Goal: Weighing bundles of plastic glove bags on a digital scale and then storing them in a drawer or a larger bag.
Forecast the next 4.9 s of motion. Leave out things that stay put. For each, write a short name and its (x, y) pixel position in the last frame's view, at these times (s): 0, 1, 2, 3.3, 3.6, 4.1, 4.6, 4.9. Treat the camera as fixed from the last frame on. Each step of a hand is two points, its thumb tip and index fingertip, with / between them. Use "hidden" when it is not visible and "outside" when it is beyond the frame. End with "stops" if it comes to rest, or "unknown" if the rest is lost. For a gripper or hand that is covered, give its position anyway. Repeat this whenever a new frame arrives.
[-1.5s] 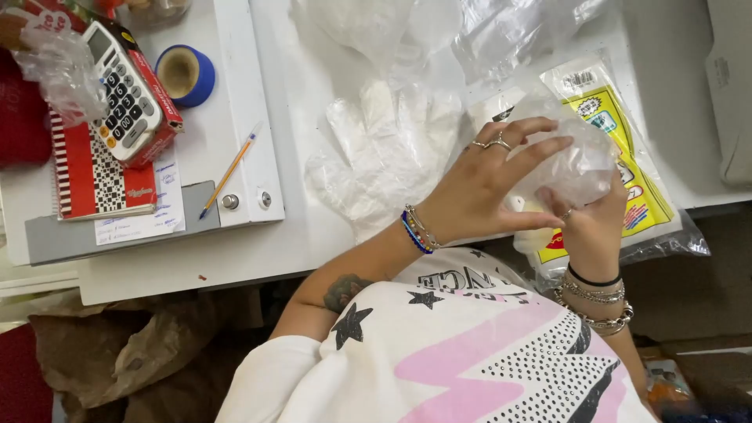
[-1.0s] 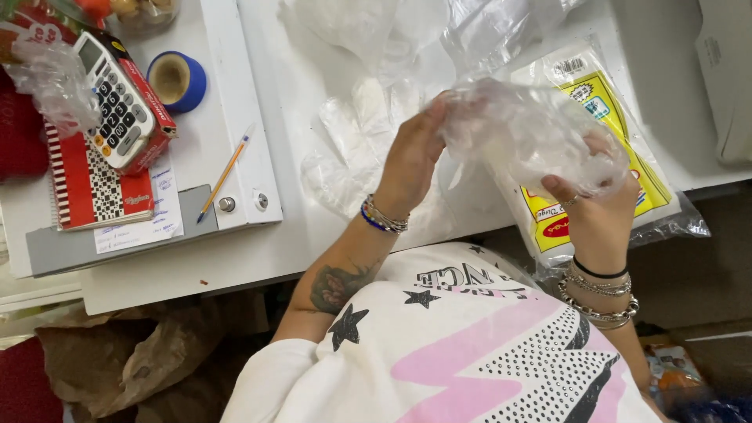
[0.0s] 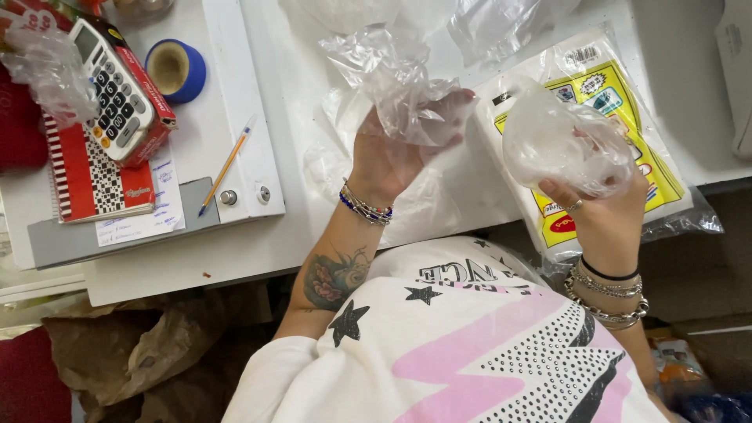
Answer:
crumpled wad of clear plastic: (564, 143) (547, 140) (480, 55) hidden hidden hidden hidden hidden
translucent white plastic bag: (353, 14) (353, 14) (474, 60) outside stops
clear plastic glove: (508, 26) (508, 26) (508, 26) outside (641, 9) (592, 120) (610, 124) (613, 126)
left hand: (390, 92)/(443, 88) (488, 126)/(496, 107) (490, 146)/(531, 138) (477, 46)/(479, 13) (532, 79)/(483, 21) (533, 174)/(509, 131) (542, 189)/(543, 193) (524, 195)/(553, 131)
right hand: (540, 176)/(578, 129) (561, 157)/(569, 139) (448, 78)/(447, 55) outside outside (665, 174)/(662, 170) (577, 199)/(565, 195) (557, 192)/(558, 176)

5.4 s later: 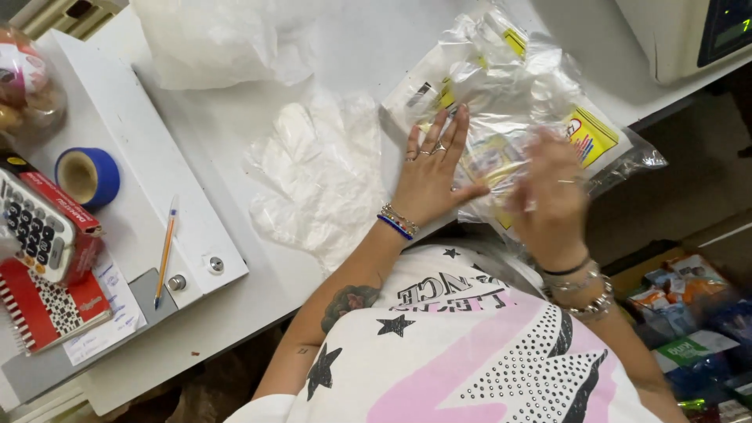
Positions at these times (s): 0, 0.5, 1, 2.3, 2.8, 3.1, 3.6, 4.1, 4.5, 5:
clear plastic glove: (511, 106) (517, 99) (512, 109) (563, 163) (491, 168) (443, 172) (353, 178) (322, 166) (320, 166) (314, 169)
left hand: (493, 190)/(467, 114) (494, 200)/(464, 113) (487, 175)/(467, 115) (386, 70)/(436, 16) (336, 120)/(325, 95) (359, 208)/(389, 211) (270, 240)/(279, 158) (292, 209)/(242, 181) (304, 210)/(246, 181) (256, 212)/(248, 184)
right hand: (518, 178)/(526, 144) (495, 171)/(493, 139) (516, 227)/(509, 186) (603, 223)/(613, 217) unknown

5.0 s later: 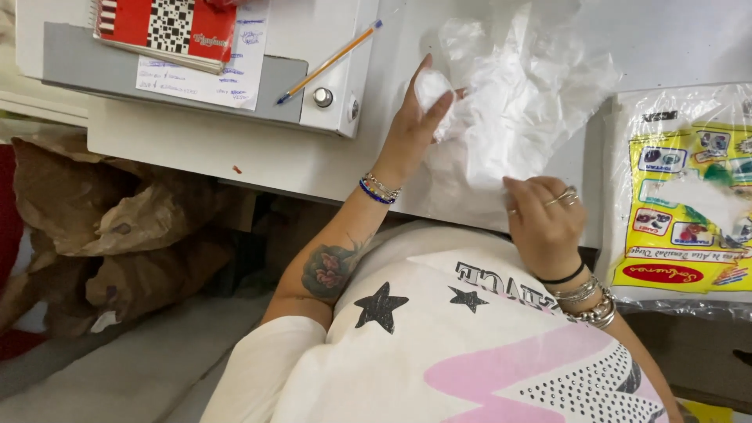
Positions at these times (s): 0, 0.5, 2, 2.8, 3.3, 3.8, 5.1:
clear plastic glove: (517, 100) (499, 108) (492, 122) stops
left hand: (448, 94)/(427, 57) (425, 170)/(443, 158) (503, 222)/(537, 140) (641, 255)/(635, 248) (627, 239)/(621, 231) (650, 283)/(678, 265) (635, 360)/(648, 352)
right hand: (509, 184)/(508, 181) (524, 180)/(510, 178) (722, 317)/(731, 287) outside unknown

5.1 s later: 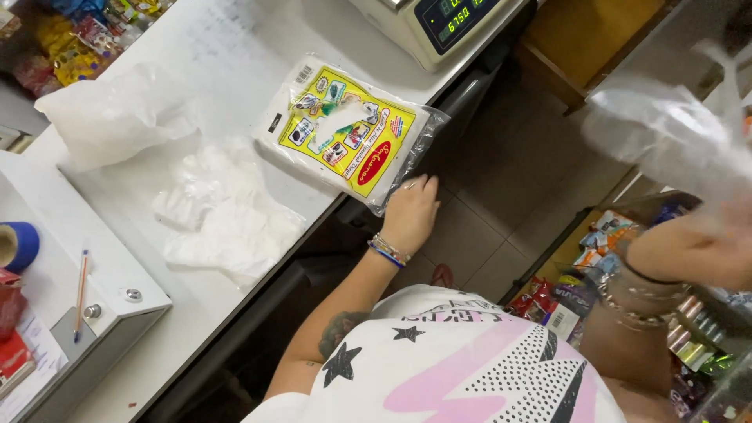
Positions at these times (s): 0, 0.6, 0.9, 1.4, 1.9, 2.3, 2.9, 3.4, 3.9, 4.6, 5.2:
yellow-labelled pack of plastic bags: (344, 129) (344, 129) (344, 129) (344, 129) (344, 129) (344, 129) (344, 129) (357, 127) (555, 178) (615, 100) (655, 66)
clear plastic glove: hidden (449, 239) (367, 245) (209, 192) (216, 200) (217, 201) (229, 209) stops
left hand: (437, 206)/(431, 195) (453, 260)/(444, 175) (340, 246)/(324, 249) (138, 212)/(112, 194) (188, 254)/(185, 236) (233, 231)/(233, 212) (204, 241)/(207, 248) (279, 266)/(281, 252) (313, 264)/(324, 255) (516, 192)/(491, 157) (582, 90)/(558, 99)

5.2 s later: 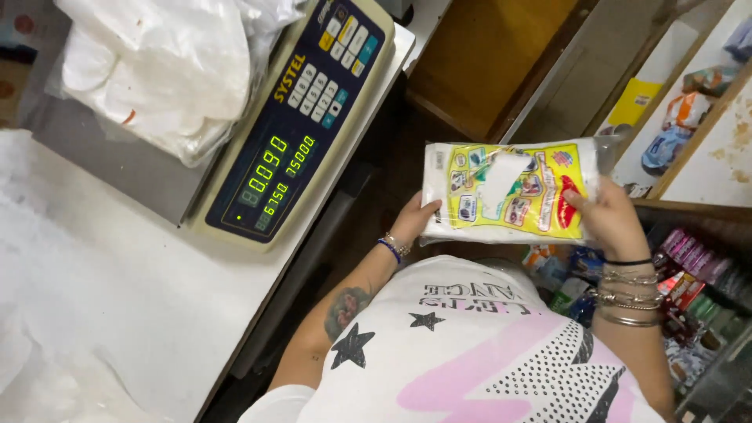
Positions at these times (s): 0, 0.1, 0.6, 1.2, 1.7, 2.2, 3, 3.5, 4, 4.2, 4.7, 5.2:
yellow-labelled pack of plastic bags: (513, 192) (533, 146) outside outside (461, 27) stops
crinkled clear plastic bag: (264, 29) (264, 29) (264, 29) (264, 29) (264, 29) (264, 29) (264, 29) outside outside outside outside outside
folded translucent plastic glove: (182, 53) (182, 53) (182, 53) (182, 53) (182, 53) (182, 53) (182, 53) (182, 53) (182, 53) (136, 17) (165, 31) (43, 159)
left hand: (450, 198)/(436, 190) (461, 181)/(451, 175) (491, 94)/(476, 95) (484, 84)/(464, 79) (494, 147)/(490, 123) (425, 269)/(427, 273) (304, 329)/(302, 315) (222, 338)/(237, 341) (208, 166)/(187, 166) (236, 27)/outside (125, 43)/(140, 33) outside
right hand: (557, 196)/(567, 184) (577, 157)/(590, 144) outside outside (588, 10)/outside (447, 71)/(436, 67) (226, 14)/(193, 18) outside outside (281, 13)/(264, 27) (369, 83)/(353, 92) (296, 118)/(278, 118)

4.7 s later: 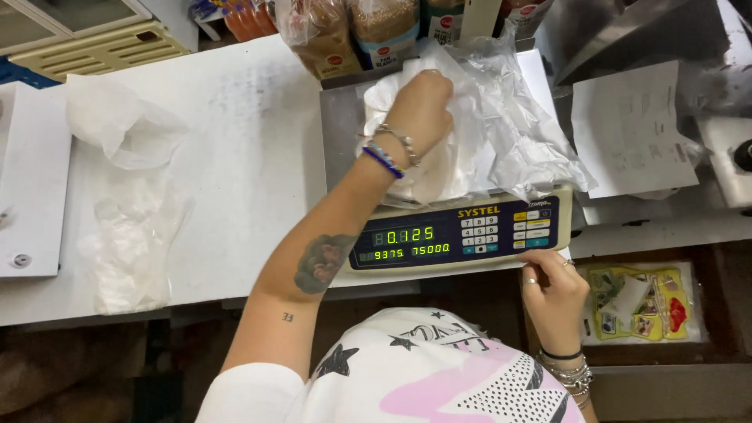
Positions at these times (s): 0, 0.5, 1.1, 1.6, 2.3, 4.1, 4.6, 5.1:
folded translucent plastic glove: (452, 118) (347, 136) (144, 358) outside outside (133, 314) (155, 328) (171, 338)
folded bundle of white plastic gloves: (405, 147) (405, 147) (339, 234) (295, 291) (200, 403) hidden hidden (341, 332)
left hand: (430, 107)/(442, 109) (305, 157)/(301, 126) (84, 406)/(85, 393) outside outside (120, 299)/(131, 291) unknown
right hand: (534, 266)/(519, 260) (476, 243)/(469, 234) unknown

